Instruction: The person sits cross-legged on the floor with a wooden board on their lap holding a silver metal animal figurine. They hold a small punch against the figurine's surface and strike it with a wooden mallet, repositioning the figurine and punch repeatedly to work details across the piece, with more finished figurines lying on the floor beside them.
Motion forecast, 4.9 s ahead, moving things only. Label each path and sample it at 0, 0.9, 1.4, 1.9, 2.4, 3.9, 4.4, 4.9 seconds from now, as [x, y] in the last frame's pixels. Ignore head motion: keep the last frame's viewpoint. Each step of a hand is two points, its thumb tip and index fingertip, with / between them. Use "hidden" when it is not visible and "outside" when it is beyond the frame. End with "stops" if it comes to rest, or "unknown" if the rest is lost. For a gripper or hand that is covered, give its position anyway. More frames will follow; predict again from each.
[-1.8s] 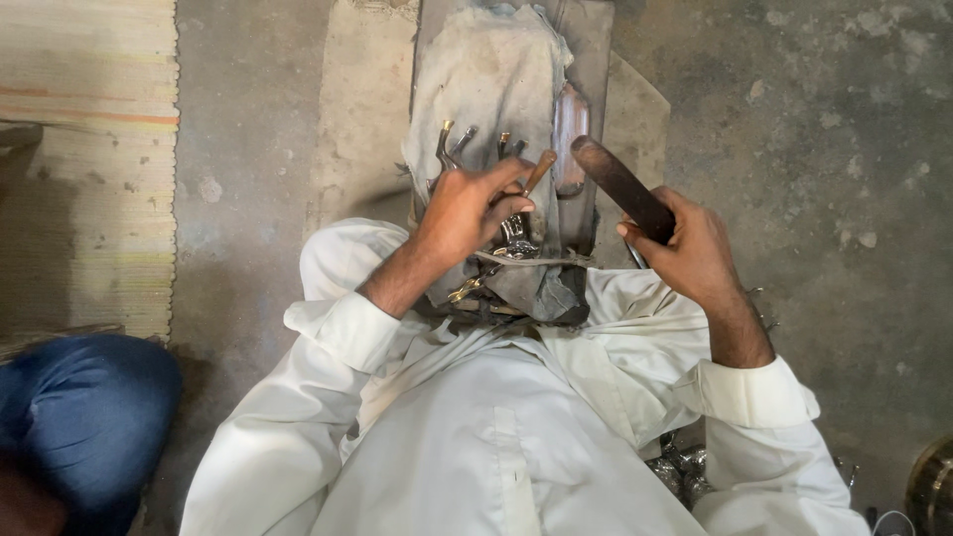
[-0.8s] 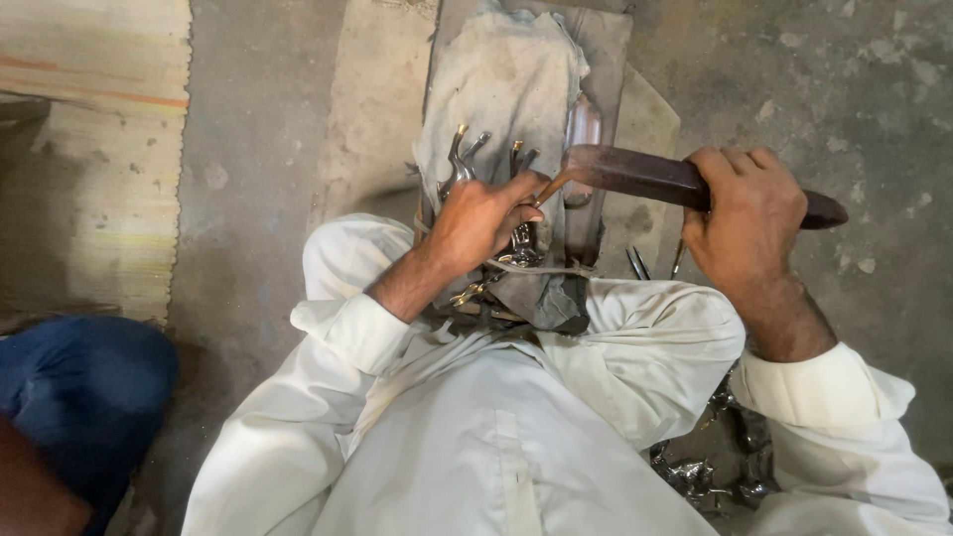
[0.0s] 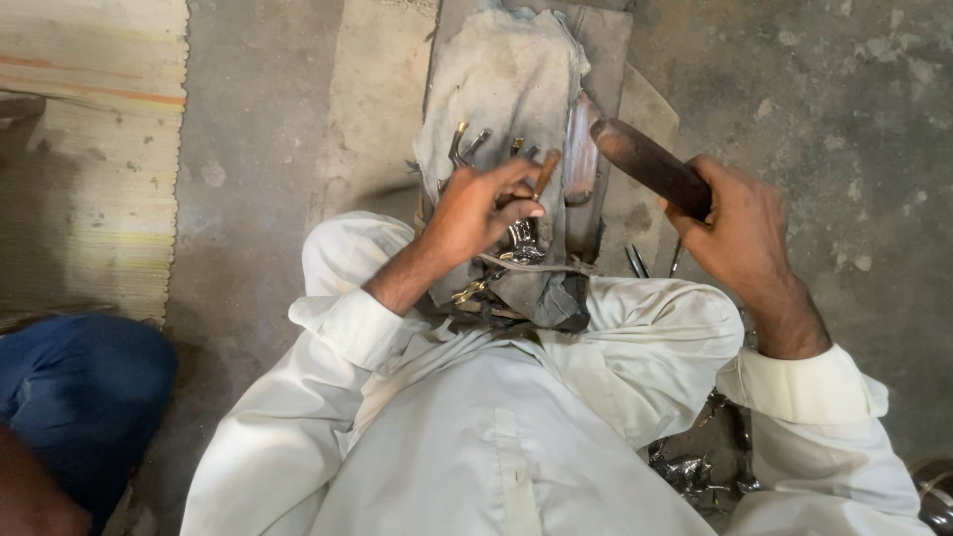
dark wooden mallet stick: [670, 176] [699, 164] [690, 147] [701, 185] [699, 177] [681, 187] [691, 193] [692, 188]
small wooden-handled punch: [543, 176] [551, 179] [553, 182] [544, 174] [556, 186] [555, 197] stops
left hand: [539, 210]/[538, 177] [546, 213]/[543, 181] [545, 215]/[545, 183] [546, 210]/[541, 178] [550, 218]/[543, 191] [548, 226]/[549, 194] stops
right hand: [669, 208]/[685, 187] [695, 177]/[699, 158] [692, 185]/[707, 162] [691, 199]/[689, 171] [694, 194]/[697, 171] [682, 210]/[688, 187] [688, 200]/[696, 189] [689, 202]/[699, 185]

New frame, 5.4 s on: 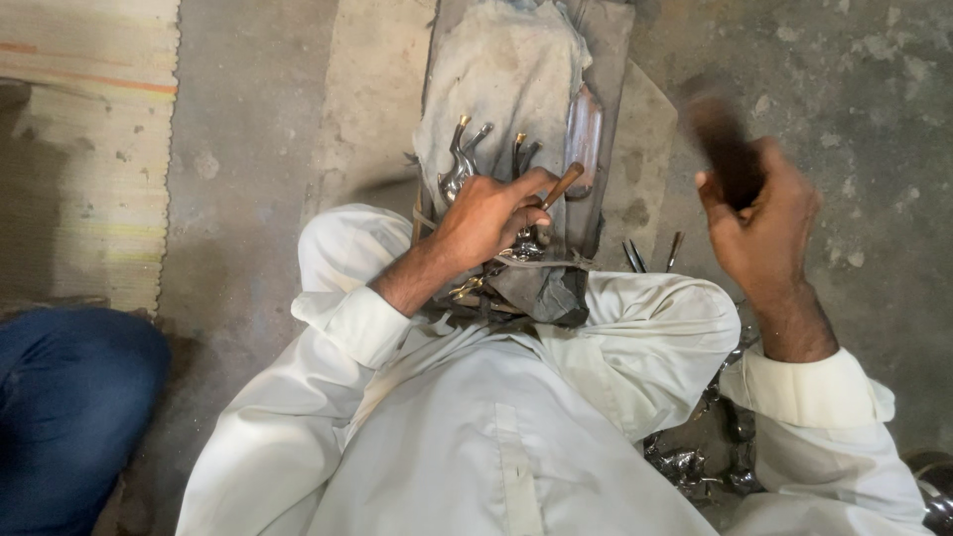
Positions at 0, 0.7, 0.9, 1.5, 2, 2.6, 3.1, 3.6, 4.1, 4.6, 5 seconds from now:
dark wooden mallet stick: [730, 155] [609, 252] [602, 257] [584, 239] [556, 233] [561, 229] [569, 211] [547, 247] [576, 231] [571, 208] [617, 244]
small wooden-handled punch: [558, 189] [486, 101] [489, 108] [479, 152] [393, 111] [429, 222] [433, 210] [417, 246] [431, 232] [462, 216] [434, 217]
silver metal animal figurine: [521, 241] [521, 241] [499, 204] [506, 219] [488, 220] [485, 226] [488, 206] [469, 257] [476, 271] [481, 270] [495, 290]
cloth-covered wooden board: [515, 122] [515, 122] [515, 122] [515, 122] [515, 122] [513, 120] [521, 103] [521, 110] [523, 119] stops
left hand: [547, 220]/[549, 186] [509, 137]/[496, 106] [511, 140]/[497, 110] [500, 184]/[488, 158] [429, 127]/[419, 106] [464, 278]/[433, 233] [452, 229]/[446, 200] [447, 273]/[432, 265] [442, 247]/[440, 224] [467, 229]/[459, 217] [429, 214]/[437, 193]
right hand: [706, 193]/[719, 173] [578, 276]/[587, 265] [567, 279]/[576, 269] [552, 262]/[562, 248] [523, 266]/[556, 251] [531, 265]/[562, 258] [537, 247]/[567, 232] [539, 271]/[562, 237] [543, 256]/[560, 234] [543, 236]/[554, 234] [583, 253]/[594, 259]

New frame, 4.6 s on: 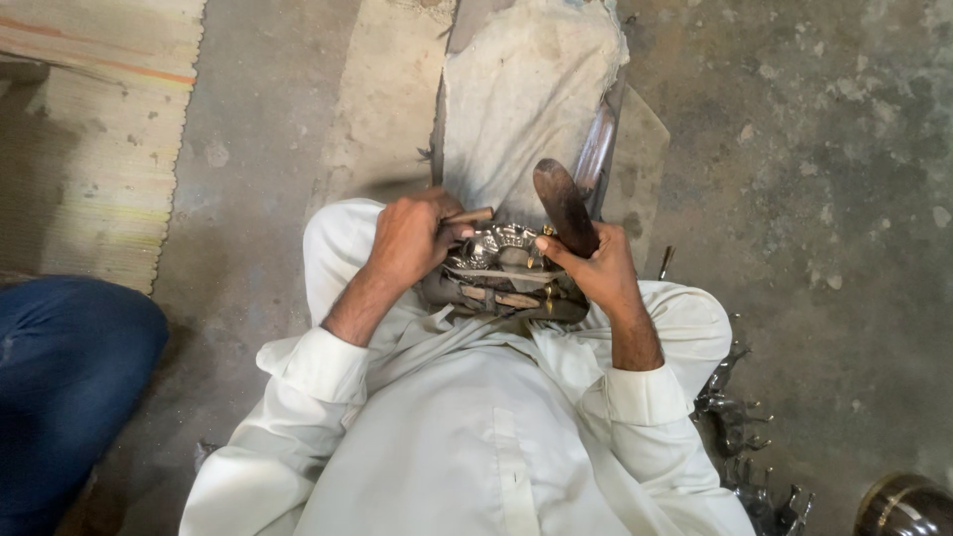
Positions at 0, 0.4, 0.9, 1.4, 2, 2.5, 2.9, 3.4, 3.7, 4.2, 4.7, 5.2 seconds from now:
dark wooden mallet stick: [569, 216] [612, 253] [625, 260] [637, 217] [682, 196] [707, 205] [722, 205] [704, 200] [719, 204] [720, 191] [701, 185] [700, 177]
small wooden-handled punch: [465, 217] [439, 212] [484, 191] [523, 214] [532, 212] [529, 215] [536, 209] [546, 206] [546, 204] [532, 199] [537, 202] [542, 206]
silver metal animal figurine: [494, 243] [518, 238] stops
left hand: [469, 230]/[462, 218] [435, 209]/[444, 190] [502, 223]/[494, 207] [517, 228]/[528, 207] [516, 224]/[528, 212] [522, 224]/[530, 212] [514, 224]/[539, 203] [510, 225]/[539, 200] [518, 223]/[540, 202] [531, 218]/[528, 197] [517, 218]/[529, 201] [506, 224]/[532, 204]
right hand: [542, 241]/[552, 241] [580, 260]/[589, 268] [603, 272]/[598, 255] [637, 242]/[658, 217] [685, 199]/[675, 172] [696, 202]/[687, 174] [711, 209]/[700, 182] [707, 211]/[705, 187] [707, 211]/[712, 190] [704, 196]/[696, 170] [697, 195]/[700, 169] [696, 199]/[704, 179]

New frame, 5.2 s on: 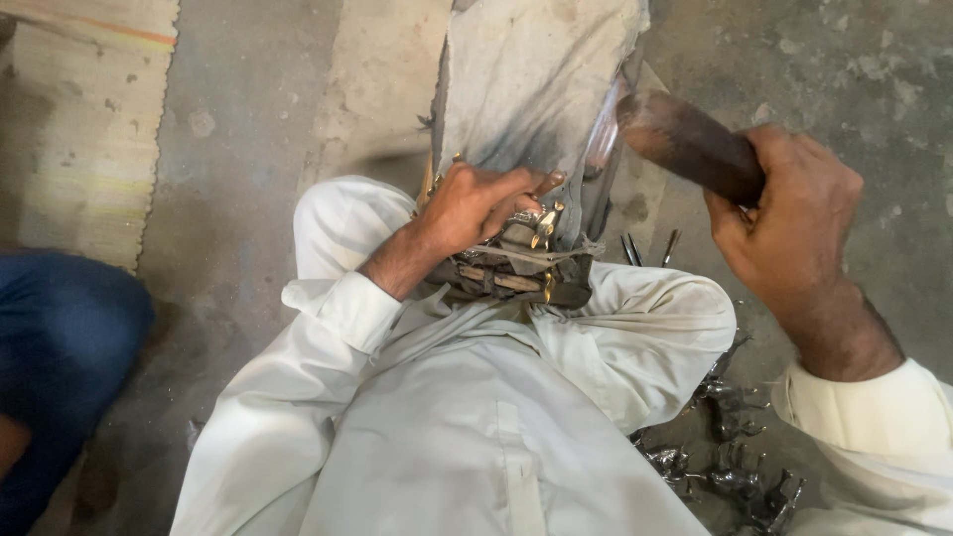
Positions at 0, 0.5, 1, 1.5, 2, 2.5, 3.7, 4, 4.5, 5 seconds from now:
dark wooden mallet stick: [715, 159] [730, 189] [726, 197] [742, 174] [716, 162] [707, 176] [696, 210] [701, 224] [697, 217] [692, 201]
small wooden-handled punch: [545, 186] [545, 191] [543, 193] [533, 184] [546, 191] [545, 198] [551, 206] [548, 210] [552, 211] [556, 201]
left hand: [507, 204]/[535, 183] [508, 204]/[541, 181] [512, 201]/[546, 187] [523, 200]/[536, 176] [530, 213]/[540, 190] [528, 218]/[538, 194] [527, 220]/[542, 199] [519, 219]/[546, 204] [528, 219]/[543, 204] [532, 221]/[541, 199]
right hand: [709, 182]/[719, 161] [716, 191]/[716, 161] [728, 209]/[727, 187] [723, 179]/[718, 155] [713, 186]/[730, 157] [707, 199]/[708, 178] [701, 219]/[714, 199] [704, 233]/[703, 212] [700, 229]/[716, 210] [696, 225]/[706, 208]

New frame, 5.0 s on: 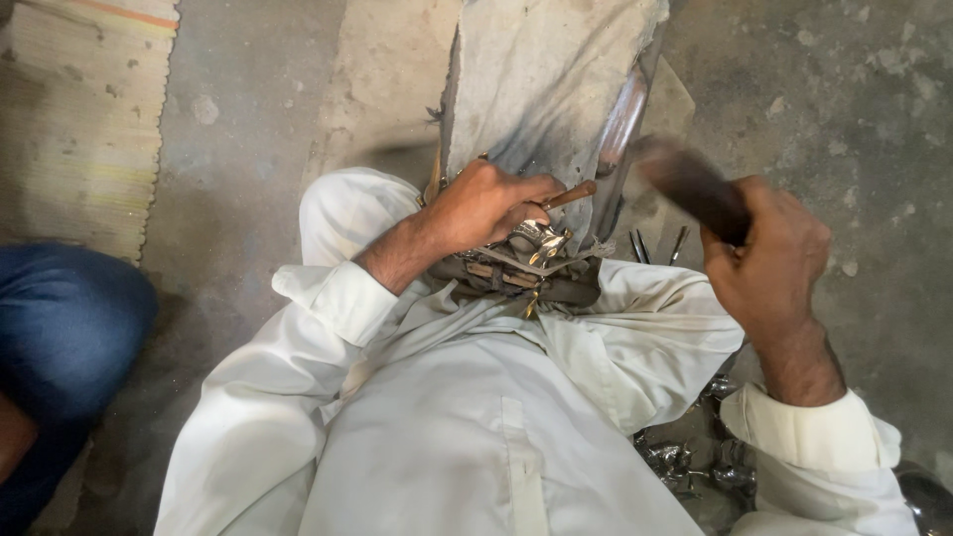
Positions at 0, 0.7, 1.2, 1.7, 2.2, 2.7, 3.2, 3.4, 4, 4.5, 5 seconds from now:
dark wooden mallet stick: [706, 198] [707, 205] [705, 221] [697, 221] [540, 286] [598, 201] [610, 217] [626, 205] [719, 173] [715, 153] [746, 121]
small wooden-handled punch: [566, 197] [570, 194] [567, 195] [563, 200] [439, 152] [446, 143] [535, 159] [540, 171] [532, 168] [537, 161] [541, 156]
silver metal animal figurine: [527, 232] [527, 232] [527, 232] [527, 232] [496, 227] [500, 200] [516, 204] stops
left hand: [541, 216]/[550, 194] [544, 217]/[559, 192] [544, 221]/[562, 194] [538, 216]/[552, 197] [459, 179]/[451, 154] [469, 187]/[462, 152] [531, 187]/[533, 162] [528, 188]/[536, 166] [523, 181]/[529, 158] [538, 182]/[535, 159] [539, 183]/[530, 163]
right hand: [709, 223]/[720, 206] [698, 220]/[724, 204] [701, 231]/[715, 209] [700, 242]/[706, 215] [520, 302]/[537, 299] [565, 233]/[576, 231] [586, 253]/[597, 232] [625, 233]/[647, 215] [701, 173]/[699, 148] [714, 167]/[718, 135] [727, 147]/[748, 125]

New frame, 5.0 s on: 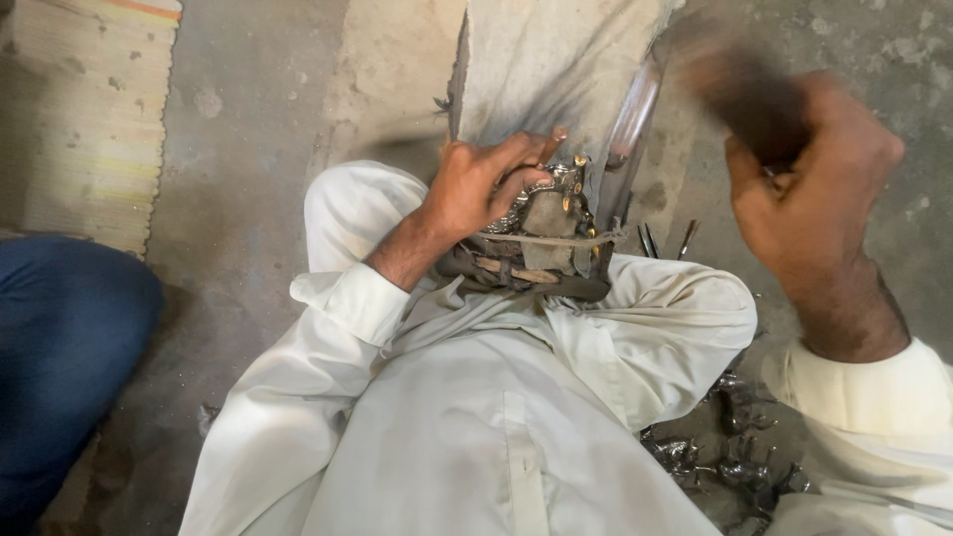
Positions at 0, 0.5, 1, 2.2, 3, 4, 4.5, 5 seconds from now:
dark wooden mallet stick: [759, 112] [719, 164] [752, 184] [757, 168] [767, 202] [758, 199] [769, 203] [743, 195]
small wooden-handled punch: [548, 149] [565, 154] [557, 169] [561, 161] [588, 179] [586, 174] [587, 170] [599, 169]
left hand: [546, 176]/[536, 156] [542, 177]/[561, 149] [540, 176]/[551, 156] [528, 173]/[557, 150] [542, 182]/[586, 163] [558, 178]/[587, 163] [547, 179]/[582, 165] [578, 190]/[581, 160]
right hand: [739, 139]/[762, 116] [721, 182]/[732, 160] [757, 192]/[740, 170] [776, 192]/[766, 170] [773, 219]/[775, 199] [776, 218]/[771, 197] [795, 227]/[788, 201] [752, 224]/[760, 211]

